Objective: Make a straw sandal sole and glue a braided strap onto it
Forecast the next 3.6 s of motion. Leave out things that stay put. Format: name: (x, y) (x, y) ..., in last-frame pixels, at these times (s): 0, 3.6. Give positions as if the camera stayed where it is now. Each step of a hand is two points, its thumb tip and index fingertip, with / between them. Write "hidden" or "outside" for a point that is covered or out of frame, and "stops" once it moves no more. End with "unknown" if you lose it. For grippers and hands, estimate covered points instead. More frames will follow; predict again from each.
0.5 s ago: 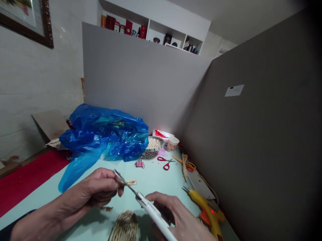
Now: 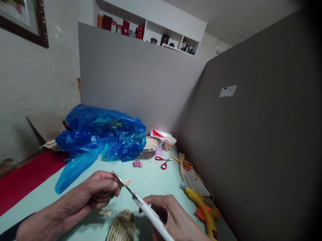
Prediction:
white-handled scissors: (142, 204) (159, 188)
braided straw strap: (121, 184) (121, 218)
left hand: (121, 187)/(117, 190) (113, 228)/(112, 229)
right hand: (151, 236)/(138, 222) outside

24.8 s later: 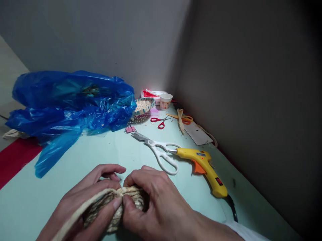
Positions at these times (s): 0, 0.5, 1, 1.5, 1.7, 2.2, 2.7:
woven straw sandal sole: (114, 210) (117, 212) (114, 206) (113, 201) (112, 204) (114, 203) (116, 210)
braided straw strap: (87, 205) (92, 208) (94, 202) (108, 157) (113, 170) (111, 158) (111, 203)
left hand: (119, 193)/(124, 194) (124, 198)/(128, 196) (124, 211)/(124, 180) (111, 186)/(113, 174) (117, 189)/(114, 175) (114, 188)/(116, 174) (119, 189)/(120, 178)
right hand: (124, 203)/(125, 203) (119, 202)/(125, 205) (125, 193)/(128, 195) (121, 187)/(125, 189) (123, 194)/(130, 198) (117, 208)/(121, 182) (127, 184)/(116, 185)

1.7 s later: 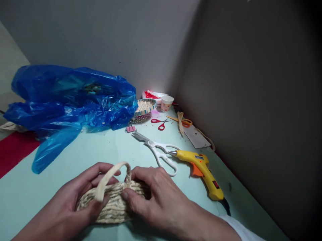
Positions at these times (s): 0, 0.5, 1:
braided straw strap: (115, 169) (113, 157) (114, 201)
left hand: (118, 188)/(115, 174) (115, 187)/(116, 173) (120, 188)/(121, 177)
right hand: (124, 193)/(131, 198) (118, 207)/(122, 181) (130, 183)/(119, 184)

